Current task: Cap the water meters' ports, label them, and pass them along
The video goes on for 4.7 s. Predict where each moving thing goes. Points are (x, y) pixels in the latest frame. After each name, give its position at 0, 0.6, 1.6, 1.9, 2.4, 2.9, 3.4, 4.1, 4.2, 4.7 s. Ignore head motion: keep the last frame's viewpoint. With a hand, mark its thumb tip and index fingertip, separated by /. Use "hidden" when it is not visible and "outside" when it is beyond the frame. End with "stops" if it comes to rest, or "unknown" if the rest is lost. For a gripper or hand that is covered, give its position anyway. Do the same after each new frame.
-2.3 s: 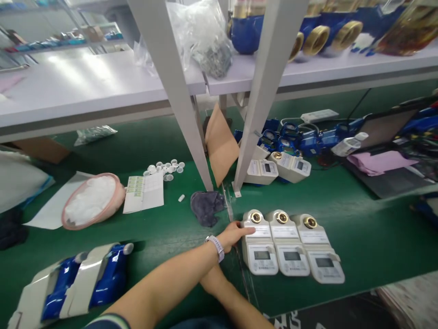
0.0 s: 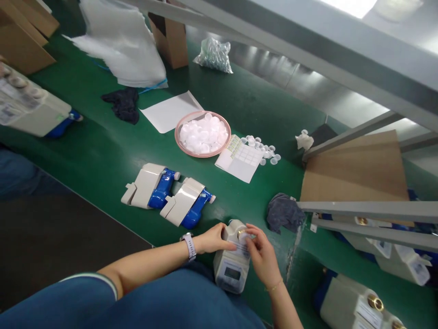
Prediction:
beige and blue water meter: (233, 259) (237, 255) (223, 235) (219, 228) (217, 233) stops
beige and blue water meter: (350, 302) (350, 302) (350, 302) (350, 302) (350, 302) (343, 308) (324, 318) (274, 294) (275, 295) (271, 297)
white plastic cap: (244, 238) (235, 226) hidden hidden hidden hidden hidden hidden hidden hidden
pair of white plastic caps: hidden hidden hidden (273, 171) (310, 259) outside outside (328, 308) (320, 301) (286, 270)
right hand: (247, 238)/(244, 234) (239, 212)/(236, 212) (264, 159)/(274, 150) (266, 174)/(274, 168) (329, 252)/(307, 254) outside outside/(375, 322) (293, 258)/(282, 257) (306, 256)/(294, 257) (292, 269)/(287, 252)

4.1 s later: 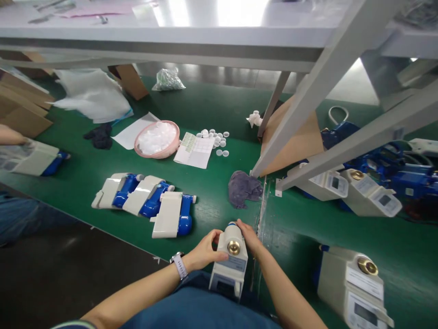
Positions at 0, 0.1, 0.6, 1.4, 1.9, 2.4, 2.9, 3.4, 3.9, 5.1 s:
beige and blue water meter: (231, 259) (231, 259) (234, 265) (239, 262) (219, 227) (205, 219) (200, 216) stops
beige and blue water meter: (353, 288) (353, 288) (353, 288) (353, 288) (353, 288) (353, 288) (348, 287) (304, 293) (250, 286) (261, 278)
pair of white plastic caps: (263, 250) (255, 245) (221, 225) (215, 220) (203, 199) hidden hidden hidden hidden hidden
pair of white plastic caps: hidden hidden hidden hidden (218, 145) (230, 167) outside (341, 287) hidden (265, 256)
left hand: (229, 257)/(226, 238) (230, 246)/(226, 234) (230, 240)/(224, 232) (222, 239)/(220, 229) (202, 204)/(202, 196) (204, 212)/(197, 194) (360, 298)/(333, 268) (334, 313)/(311, 274) (257, 320)/(253, 272) (259, 276)/(249, 251)
right hand: (239, 217)/(236, 223) (248, 213)/(246, 219) (226, 223)/(223, 211) (214, 204)/(217, 205) (215, 157)/(215, 148) (230, 167)/(228, 162) outside (350, 282)/(338, 271) (267, 246)/(257, 243) (266, 235)/(265, 235)

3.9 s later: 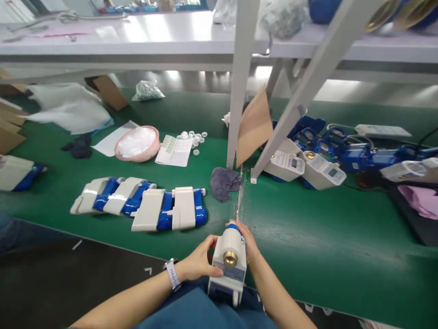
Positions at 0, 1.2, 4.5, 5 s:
beige and blue water meter: (229, 262) (234, 252) (186, 208) (186, 208)
beige and blue water meter: (94, 196) (94, 196) (58, 186) (62, 189)
left hand: (224, 276)/(225, 244) (230, 245)/(225, 230) (58, 178)/(66, 182) (30, 186)/(43, 187)
right hand: (237, 220)/(231, 221) (232, 208)/(235, 211) (31, 167)/(49, 165) (203, 181)/(209, 178)

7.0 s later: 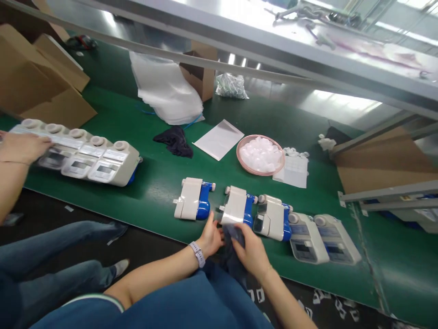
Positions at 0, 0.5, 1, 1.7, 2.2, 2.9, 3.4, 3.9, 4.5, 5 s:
beige and blue water meter: (307, 239) (307, 239) (311, 239) (316, 239) (319, 235) (319, 235) (308, 236) (310, 233) (312, 235) (304, 238)
beige and blue water meter: (336, 239) (336, 239) (336, 239) (336, 239) (332, 235) (350, 240) (340, 237) stops
dark grey cloth: (234, 247) (246, 254) (325, 286) (356, 293) (350, 248) (354, 238) (315, 225) (353, 220) (336, 200) (336, 200)
sheet of green labels: (292, 170) (292, 170) (292, 170) (292, 170) (292, 170) (292, 170) (292, 170) (292, 170) (291, 169) (362, 180)
left hand: (212, 211)/(225, 216) (218, 223)/(227, 226) unknown
right hand: (234, 232)/(230, 219) (258, 264)/(253, 240) (348, 290)/(328, 263) (382, 300)/(367, 281) (362, 239)/(351, 230) (370, 236)/(366, 223) (346, 234)/(329, 217) (381, 221)/(368, 210) (313, 179)/(314, 175) (409, 187)/(391, 164)

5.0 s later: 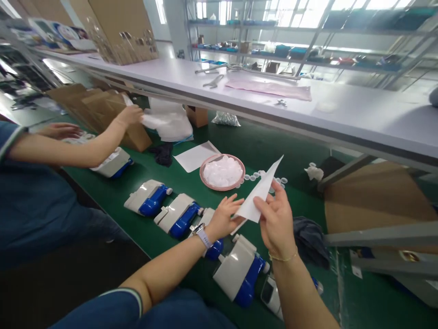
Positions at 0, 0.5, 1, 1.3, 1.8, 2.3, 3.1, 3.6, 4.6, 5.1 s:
sheet of green labels: (259, 195) (162, 178) (143, 189) (143, 186) (143, 184) (151, 181) (158, 166) (158, 166) (156, 166) (151, 166)
small green label: hidden hidden hidden hidden hidden (136, 183) (146, 184) (147, 185) (148, 184) hidden
left hand: (245, 218)/(244, 202) (137, 179)/(149, 178) (129, 194)/(142, 193) (128, 191)/(141, 190) (128, 191)/(142, 188) (140, 181)/(149, 180) (143, 166)/(146, 164) (144, 166)/(148, 164) (142, 165)/(146, 163) (138, 163)/(144, 163)
right hand: (256, 195)/(266, 177) (174, 187)/(192, 175) (143, 203)/(142, 196) (141, 200)/(143, 192) (141, 197)/(141, 193) (139, 186)/(134, 183) (148, 182)/(153, 182) (150, 184)/(154, 182) (151, 184)/(151, 183) (141, 165)/(147, 162)

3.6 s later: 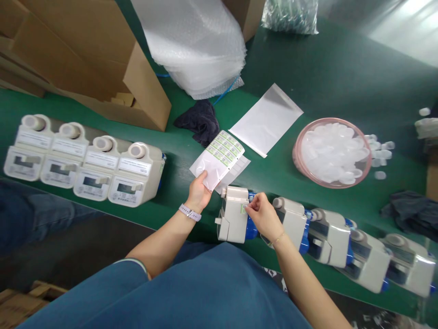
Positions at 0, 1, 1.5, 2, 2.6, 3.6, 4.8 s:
sheet of green labels: (220, 160) (218, 161) (239, 179) (258, 235) (284, 243) (317, 238) (317, 246)
left hand: (207, 171)/(210, 165) (205, 171)/(208, 165) (225, 187)/(230, 179) (250, 247)/(257, 230) (274, 212)/(284, 200) unknown
right hand: (248, 207)/(253, 204) (247, 206)/(247, 204) (257, 203)/(261, 191) (282, 213)/(286, 194) (317, 205)/(319, 186) (332, 216)/(334, 194) (330, 222)/(329, 218)

